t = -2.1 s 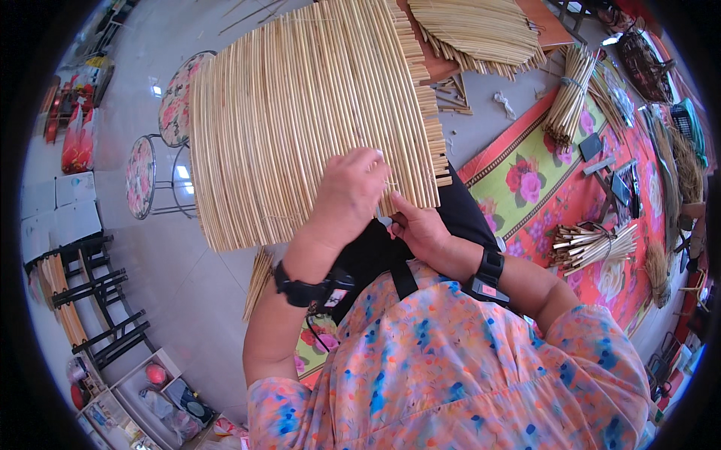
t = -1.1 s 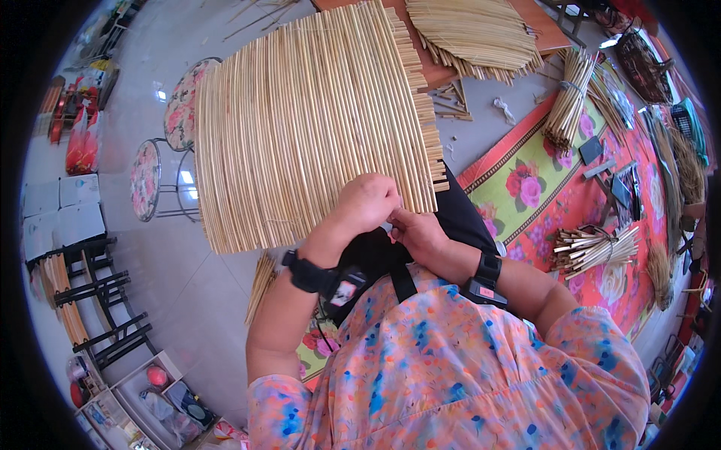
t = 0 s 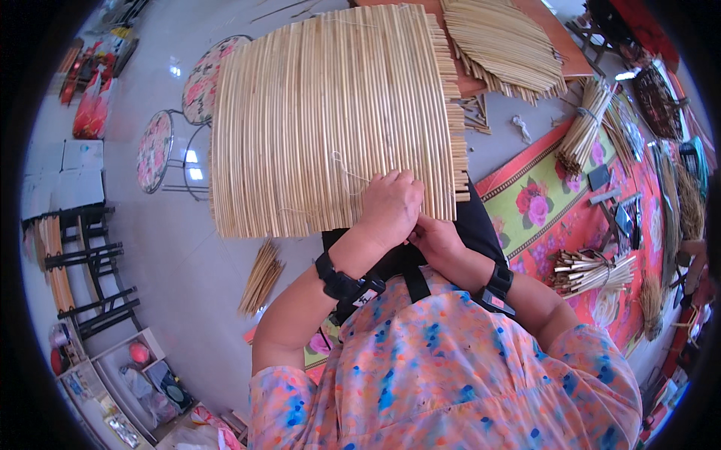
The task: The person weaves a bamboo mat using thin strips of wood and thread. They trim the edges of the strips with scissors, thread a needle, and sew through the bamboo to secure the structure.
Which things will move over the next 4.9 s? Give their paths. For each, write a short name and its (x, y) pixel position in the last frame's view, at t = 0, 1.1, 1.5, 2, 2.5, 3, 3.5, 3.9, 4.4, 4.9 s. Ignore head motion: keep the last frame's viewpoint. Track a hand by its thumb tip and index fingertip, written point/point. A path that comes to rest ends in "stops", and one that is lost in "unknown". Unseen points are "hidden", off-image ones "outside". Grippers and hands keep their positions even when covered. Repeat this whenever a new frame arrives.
large rectangular bamboo mat: (338, 121) (342, 115) (337, 122) (328, 123) outside outside outside outside outside outside
thin white thread: (347, 169) (394, 190) (318, 129) (318, 129) (318, 129) hidden hidden hidden hidden (196, 48)
left hand: (415, 199)/(410, 199) (353, 148)/(355, 147) (214, 146)/(187, 123) (330, 207)/(330, 173) (126, 61)/(121, 53) (124, 55)/(121, 51) (135, 59)/(128, 59) (140, 58)/(132, 58) (146, 50)/(138, 55) (135, 59)/(129, 60)
right hand: (409, 214)/(406, 210) (407, 208)/(404, 208) (407, 209)/(407, 208) (440, 195)/(427, 192) (257, 10)/outside (144, 28)/(153, 37) (168, 17)/(171, 32) (175, 17)/(177, 35) (181, 15)/(186, 25) (227, 15)/(230, 24)

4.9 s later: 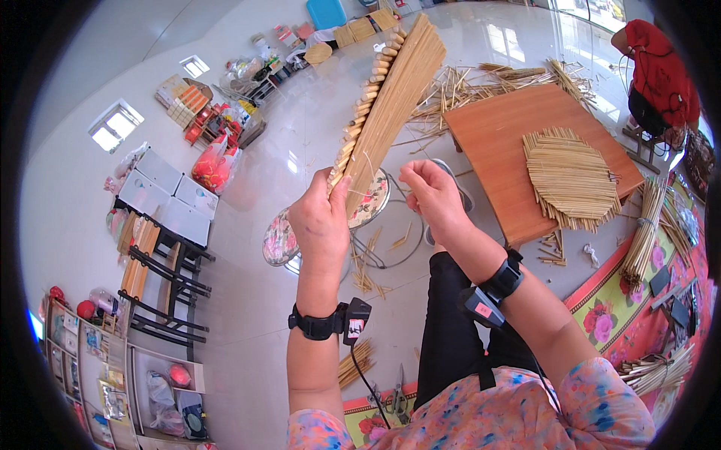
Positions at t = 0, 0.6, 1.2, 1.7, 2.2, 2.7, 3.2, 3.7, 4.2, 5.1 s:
large rectangular bamboo mat: (385, 107) (407, 110) (432, 115) (404, 106) (429, 126) (445, 212) (459, 236) (464, 227) (456, 231) (460, 256)
thin white thread: (367, 180) (394, 189) (389, 181) (386, 175) (414, 219) (466, 262) (522, 318) (507, 312) (491, 306) (610, 228)
metal sewing needle: hidden (400, 204) hidden hidden hidden hidden hidden hidden (501, 313) hidden
left hand: (345, 178)/(336, 174) (361, 183)/(354, 176) (380, 187)/(371, 179) (358, 182)/(351, 174) (380, 202)/(373, 190) (448, 257)/(448, 244) (474, 277)/(475, 264) (465, 275)/(467, 261) (467, 275)/(467, 260) (458, 317)/(457, 307)
right hand: (398, 171)/(397, 176) (400, 211)/(405, 216) (399, 173)/(404, 172) (447, 219)/(448, 211) (407, 181)/(413, 170) (475, 303)/(477, 302) (570, 332)/(567, 328) (496, 258)/(494, 240) (514, 316)/(509, 315) (619, 269)/(628, 255)

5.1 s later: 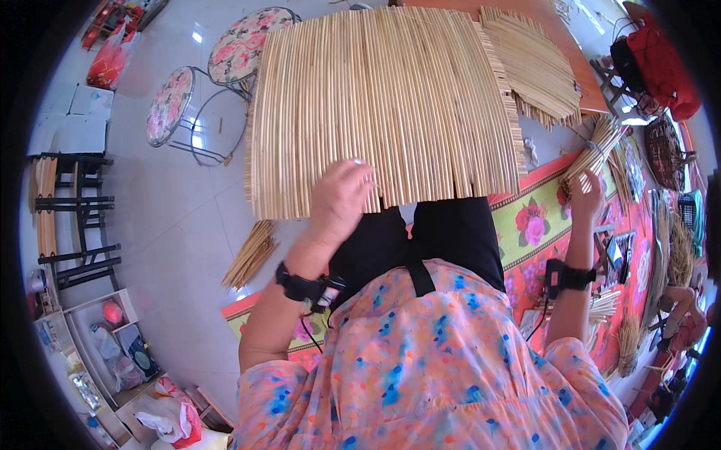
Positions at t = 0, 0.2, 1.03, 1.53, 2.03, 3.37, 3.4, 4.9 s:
large rectangular bamboo mat: (383, 110) (377, 112) (391, 108) (393, 107) (394, 104) outside outside (379, 106)
thin white thread: (563, 135) hidden hidden hidden hidden hidden hidden (504, 200)
left hand: (376, 191)/(375, 178) (364, 182)/(365, 171) (380, 183)/(372, 182) (387, 182)/(380, 178) (355, 143)/(354, 104) outside outside (377, 184)/(380, 158)
right hand: (571, 181)/(581, 172) (590, 180)/(614, 173) (394, 196)/(394, 161) (393, 198)/(393, 161) (410, 190)/(410, 167) (430, 41)/(428, 19) (427, 38)/(420, 18) (586, 229)/(587, 232)

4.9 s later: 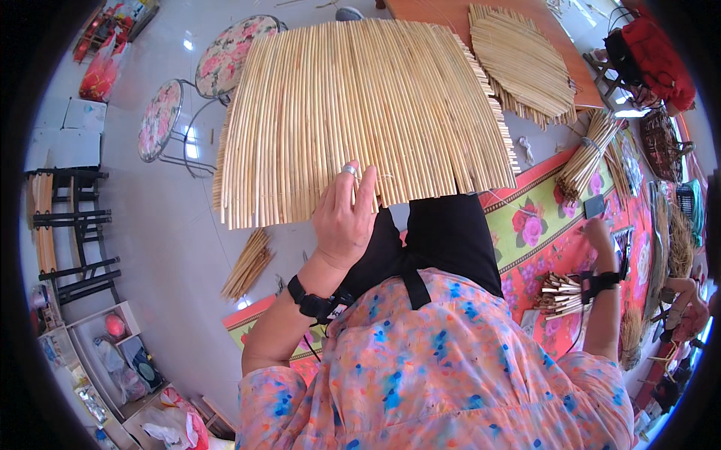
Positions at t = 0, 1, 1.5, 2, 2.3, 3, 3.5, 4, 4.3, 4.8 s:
thin white thread: (501, 200) (463, 119) (458, 119) (459, 119) (457, 119) (468, 156) (473, 99) (519, 134) (407, 95) (364, 115)
metal sewing needle: hidden hidden (409, 176) (410, 174) (411, 173) (413, 201) (414, 230) (418, 210) (420, 199) (423, 182)
left hand: (368, 194)/(369, 170) (373, 223)/(366, 218) (368, 165)/(361, 163) (352, 138)/(350, 122) (374, 188)/(379, 160) (387, 192)/(392, 164) (438, 229)/(458, 183) (290, 176)/(291, 171) (235, 141)/(235, 128) (339, 181)/(330, 145)
right hand: (586, 228)/(587, 230) (409, 174)/(411, 174) (409, 182)/(411, 177) (409, 185)/(405, 175) (412, 184)/(411, 175) (446, 192)/(444, 187) (428, 231)/(419, 220) (615, 114)/(606, 105) (627, 104)/(620, 89) (426, 183)/(418, 186)

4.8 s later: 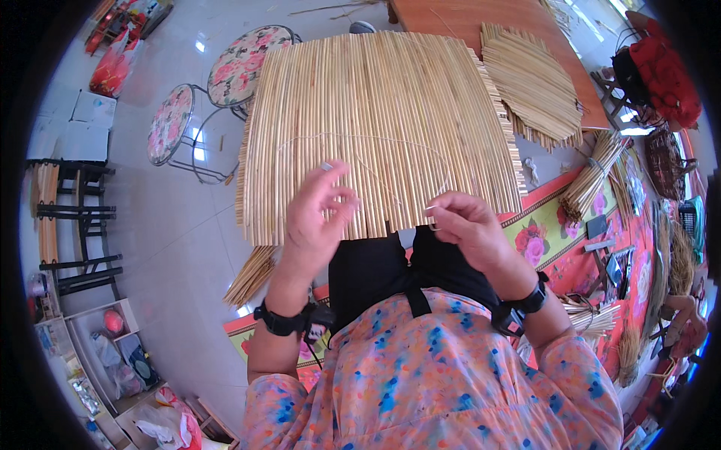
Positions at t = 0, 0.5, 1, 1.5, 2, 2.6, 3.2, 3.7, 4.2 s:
thin white thread: (377, 139) (429, 175) (402, 158) (383, 166) (391, 172) (419, 157) (422, 171) stops
metal sewing needle: (433, 208) (404, 210) hidden hidden hidden hidden (398, 209) (392, 218) (386, 222)
left hand: (351, 204)/(343, 168) (398, 222)/(398, 213) (366, 232)/(368, 231) (283, 151)/(276, 140) (283, 152)/(280, 155) (378, 213)/(375, 213) (348, 197)/(347, 187) (389, 217)/(393, 210) (383, 206)/(370, 217)
right hand: (435, 209)/(427, 212) (400, 221)/(393, 227) (433, 199)/(430, 190) (445, 196)/(442, 184) (438, 201)/(432, 197) (408, 219)/(404, 187) (399, 220)/(390, 227) (391, 231)/(379, 236) (392, 229)/(381, 229)

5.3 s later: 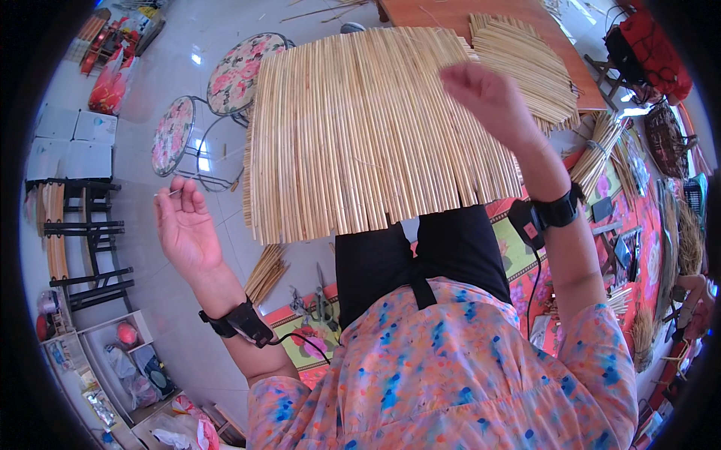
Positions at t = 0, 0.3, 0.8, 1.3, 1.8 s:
thin white thread: (327, 121) (305, 133) (349, 101) (350, 108) (350, 115)
metal sewing needle: (168, 193) (170, 201) (326, 199) (383, 197) (394, 196)
left hand: (158, 203)/(167, 191) (165, 208)/(173, 195) (313, 200)/(316, 201) (378, 202)/(375, 200) (396, 213)/(386, 200)
right hand: (447, 88)/(440, 76) (449, 17)/(449, 13) (510, 88)/(518, 71) (383, 204)/(381, 184) (403, 196)/(408, 197)

